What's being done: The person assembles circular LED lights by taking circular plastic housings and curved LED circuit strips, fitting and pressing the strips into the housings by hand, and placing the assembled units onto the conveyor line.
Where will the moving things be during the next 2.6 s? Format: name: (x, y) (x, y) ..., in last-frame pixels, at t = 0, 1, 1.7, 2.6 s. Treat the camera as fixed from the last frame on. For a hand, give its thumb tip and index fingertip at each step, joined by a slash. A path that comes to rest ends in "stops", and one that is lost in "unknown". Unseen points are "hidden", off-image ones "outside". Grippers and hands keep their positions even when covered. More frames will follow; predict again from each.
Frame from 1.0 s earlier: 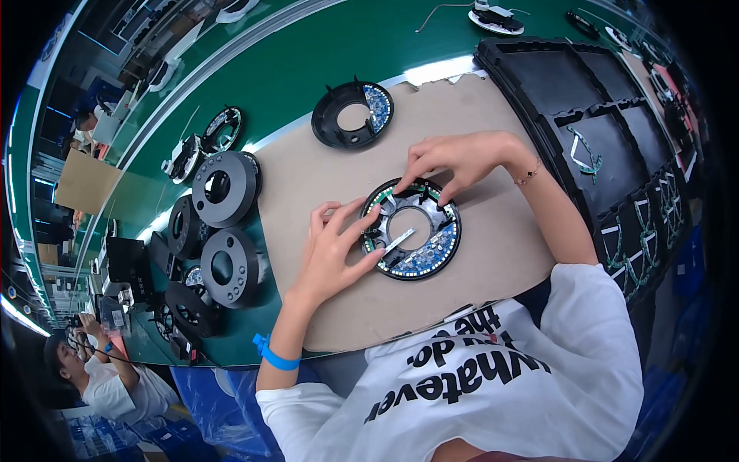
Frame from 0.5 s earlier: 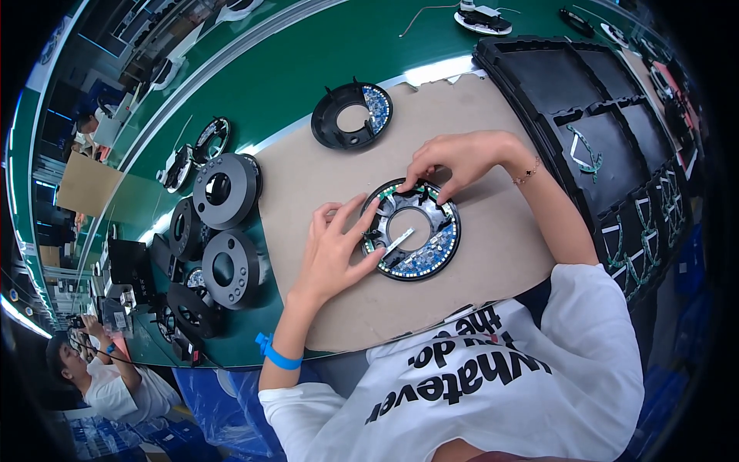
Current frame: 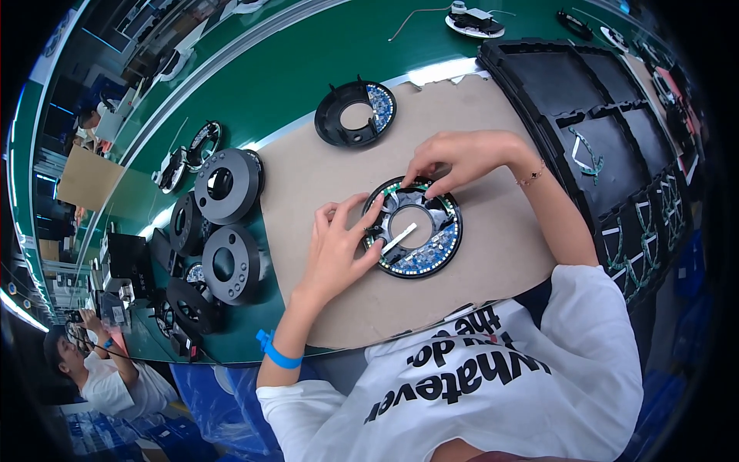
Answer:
black ring housing with blue LED board: (412, 226) (410, 230) (405, 231) (413, 247)
curved green LED strip with white ribbon cable: (417, 185) (396, 192) (401, 188) hidden
left hand: (377, 247)/(383, 201) (370, 233)/(375, 197) (370, 230)/(378, 198) (375, 234)/(373, 208)
right hand: (435, 201)/(409, 187) (389, 209)/(382, 192) (403, 249)/(382, 234) (382, 240)/(374, 231)

